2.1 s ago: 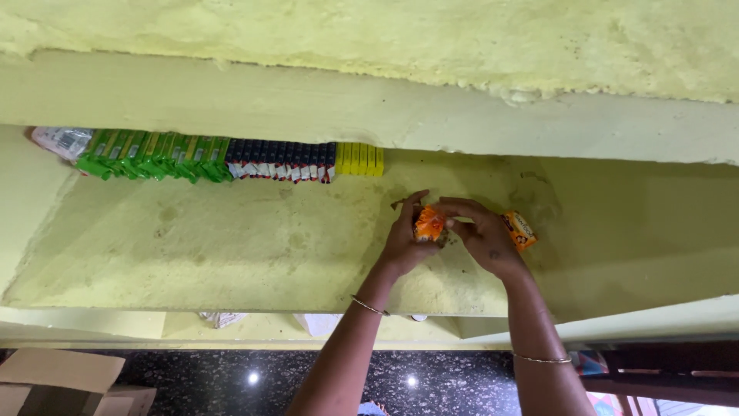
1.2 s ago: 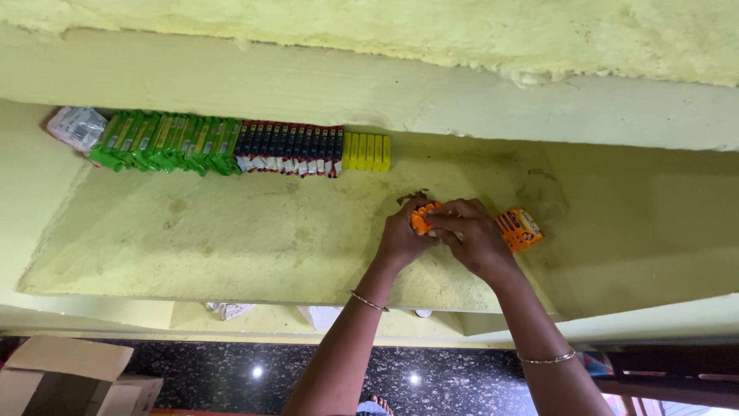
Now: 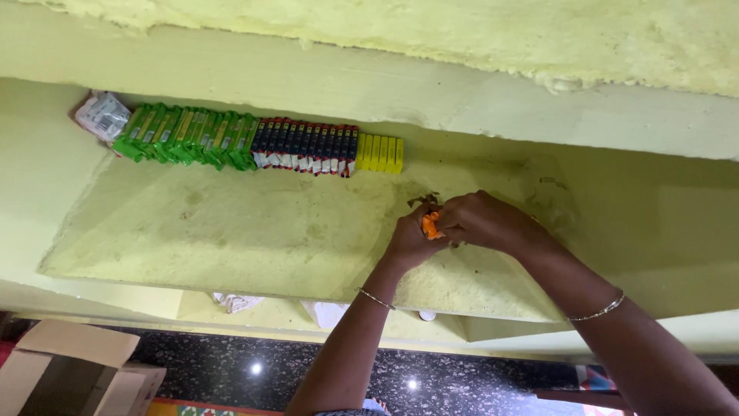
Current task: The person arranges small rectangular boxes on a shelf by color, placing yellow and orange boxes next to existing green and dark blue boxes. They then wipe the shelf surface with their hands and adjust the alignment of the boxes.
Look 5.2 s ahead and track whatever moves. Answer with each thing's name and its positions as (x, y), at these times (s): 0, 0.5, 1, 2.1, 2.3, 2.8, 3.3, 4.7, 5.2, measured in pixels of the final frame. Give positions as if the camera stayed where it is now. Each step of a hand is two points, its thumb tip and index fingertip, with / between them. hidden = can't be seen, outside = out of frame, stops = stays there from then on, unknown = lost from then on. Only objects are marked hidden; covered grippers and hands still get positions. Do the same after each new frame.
bunch of small orange boxes: (433, 225) (432, 222) (425, 215) (436, 221) (434, 216) (443, 216) (448, 211) stops
left hand: (453, 241)/(444, 214) (449, 236)/(442, 209) (420, 200)/(417, 193) (425, 204)/(434, 203) (411, 196)/(432, 198) (439, 220)/(437, 198) (441, 228)/(437, 196) (441, 233)/(435, 199) (440, 229)/(434, 202)
right hand: (447, 236)/(444, 235) (456, 230)/(446, 221) (443, 231)/(448, 191) (453, 208)/(441, 206) (441, 224)/(439, 195) (443, 230)/(444, 200) (449, 226)/(452, 198) (447, 235)/(445, 224) (457, 236)/(449, 230)

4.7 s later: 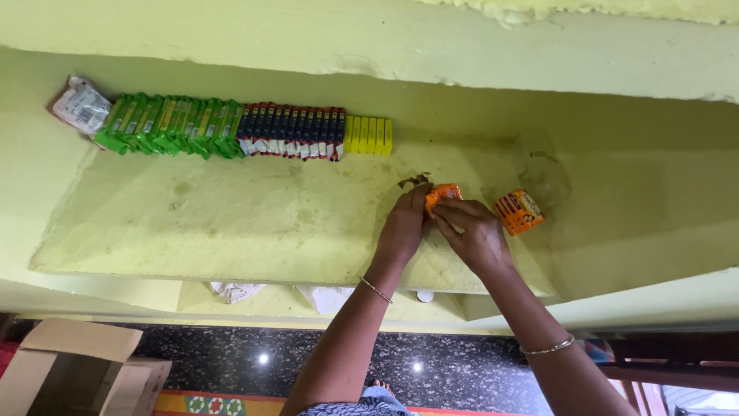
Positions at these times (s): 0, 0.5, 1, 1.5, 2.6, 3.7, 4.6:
bunch of small orange boxes: (443, 196) (442, 195) (442, 195) (443, 198) (446, 204) (438, 201) (429, 179)
left hand: (435, 217)/(428, 182) (433, 213)/(426, 186) (429, 216)/(424, 186) (435, 221)/(425, 191) (433, 225)/(431, 189) (423, 214)/(436, 190) (415, 203)/(414, 176)
right hand: (440, 218)/(437, 207) (450, 219)/(441, 213) (445, 217)/(443, 205) (440, 218)/(438, 206) (445, 227)/(447, 217) (444, 223)/(464, 196) (433, 204)/(441, 176)

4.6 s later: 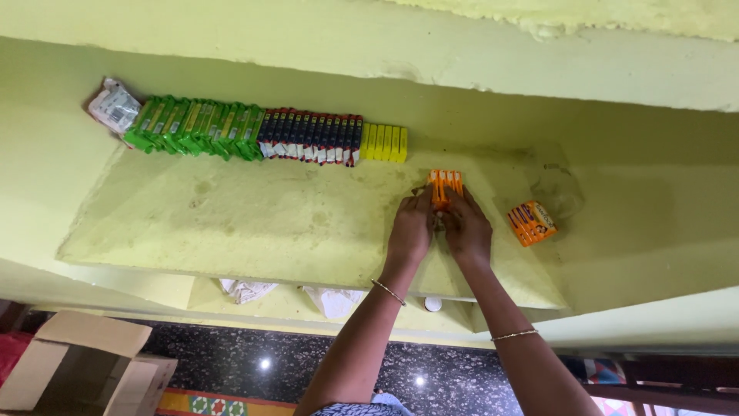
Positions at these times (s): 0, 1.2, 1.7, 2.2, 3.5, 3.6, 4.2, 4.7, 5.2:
bunch of small orange boxes: (446, 187) (421, 145) (421, 147) (426, 150) stops
bunch of small orange boxes: (531, 223) (531, 223) (531, 223) (531, 223) (470, 222) (470, 220) (472, 225) stops
left hand: (429, 211)/(429, 185) (426, 197)/(422, 178) (424, 207)/(421, 176) (420, 207)/(417, 175) (466, 242)/(457, 195) (456, 234)/(454, 199) (462, 248)/(447, 215) (462, 254)/(458, 204) (461, 251)/(457, 204)
right hand: (447, 213)/(456, 185) (425, 168)/(430, 146) (427, 170)/(445, 135) (443, 202)/(471, 162) (483, 235)/(501, 209) (476, 244)/(487, 210) (453, 257)/(487, 201) (465, 253)/(483, 207) (465, 248)/(482, 204)

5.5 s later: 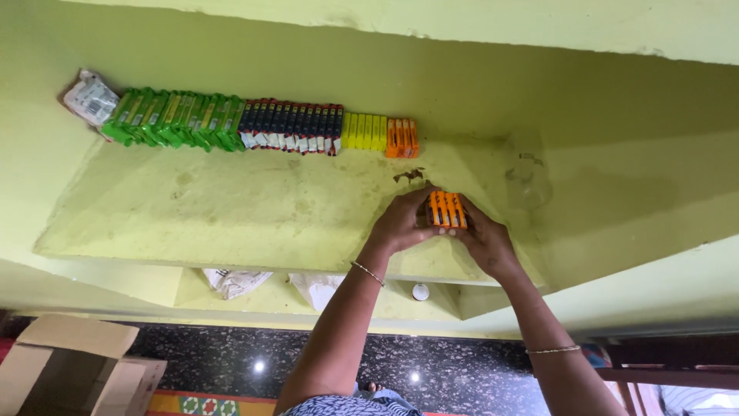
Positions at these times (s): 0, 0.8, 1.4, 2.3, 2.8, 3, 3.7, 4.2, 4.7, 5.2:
bunch of small orange boxes: (447, 209) (449, 188) (439, 145) (444, 135) stops
left hand: (445, 233)/(440, 190) (439, 225)/(415, 168) (442, 224)/(423, 170) (423, 192)/(413, 163) (426, 174)/(414, 142) (427, 175)/(418, 143) (430, 175)/(426, 148) (429, 176)/(422, 149) (427, 176)/(413, 150) (422, 175)/(414, 149)
right hand: (450, 229)/(460, 192) (447, 209)/(450, 179) (446, 164)/(446, 133) (434, 166)/(451, 131) (430, 168)/(447, 138) (429, 170)/(446, 138) (435, 175)/(440, 142) (438, 177)/(441, 146) (449, 178)/(444, 146) (445, 182)/(438, 159)

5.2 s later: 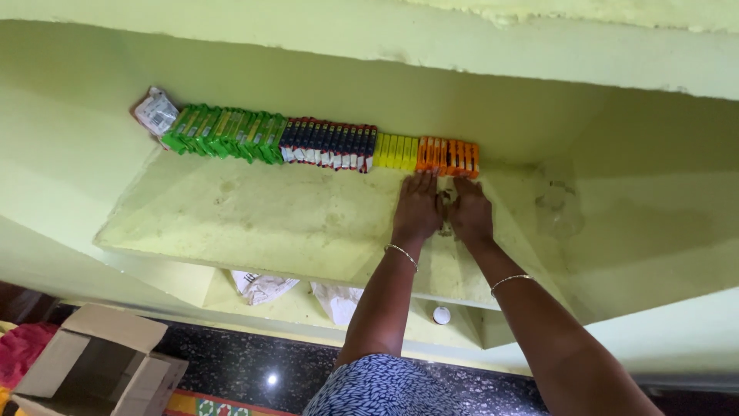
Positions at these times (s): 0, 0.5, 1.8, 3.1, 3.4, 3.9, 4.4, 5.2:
left hand: (440, 195)/(433, 170) (443, 209)/(434, 176) (447, 196)/(440, 172) (442, 198)/(433, 173) (436, 212)/(429, 186) (432, 220)/(429, 199) (432, 250)/(427, 223) (431, 263)/(425, 233)
right hand: (461, 202)/(456, 181) (464, 206)/(470, 171) (448, 196)/(454, 167) (452, 193)/(452, 170) (458, 206)/(452, 185) (455, 220)/(456, 198) (459, 249)/(462, 227) (452, 266)/(473, 240)

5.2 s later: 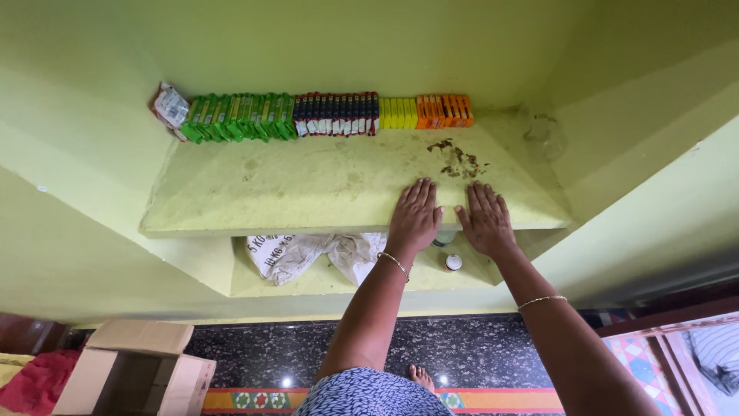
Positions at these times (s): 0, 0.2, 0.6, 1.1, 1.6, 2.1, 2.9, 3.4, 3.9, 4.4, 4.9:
clear plastic wrapper: (543, 134) (543, 134) (543, 134) (510, 145) (442, 170) (451, 173) (451, 186) (448, 177) (451, 184) (455, 181) (451, 187)
left hand: (440, 207)/(431, 183) (441, 202)/(430, 177) (443, 193)/(429, 168) (449, 187)/(423, 166) (426, 174)/(412, 155) (430, 170)/(430, 156) (429, 182)/(437, 175) (441, 185)/(432, 163) (437, 181)/(446, 173) (449, 183)/(449, 178) (454, 182)/(445, 179)
right hand: (459, 209)/(473, 185) (457, 201)/(477, 177) (492, 165)/(519, 134) (533, 156)/(528, 143) (450, 192)/(454, 165) (446, 182)/(440, 171) (468, 184)/(455, 180) (450, 195)/(450, 167) (461, 190)/(452, 182) (448, 196)/(453, 163) (460, 195)/(457, 185)

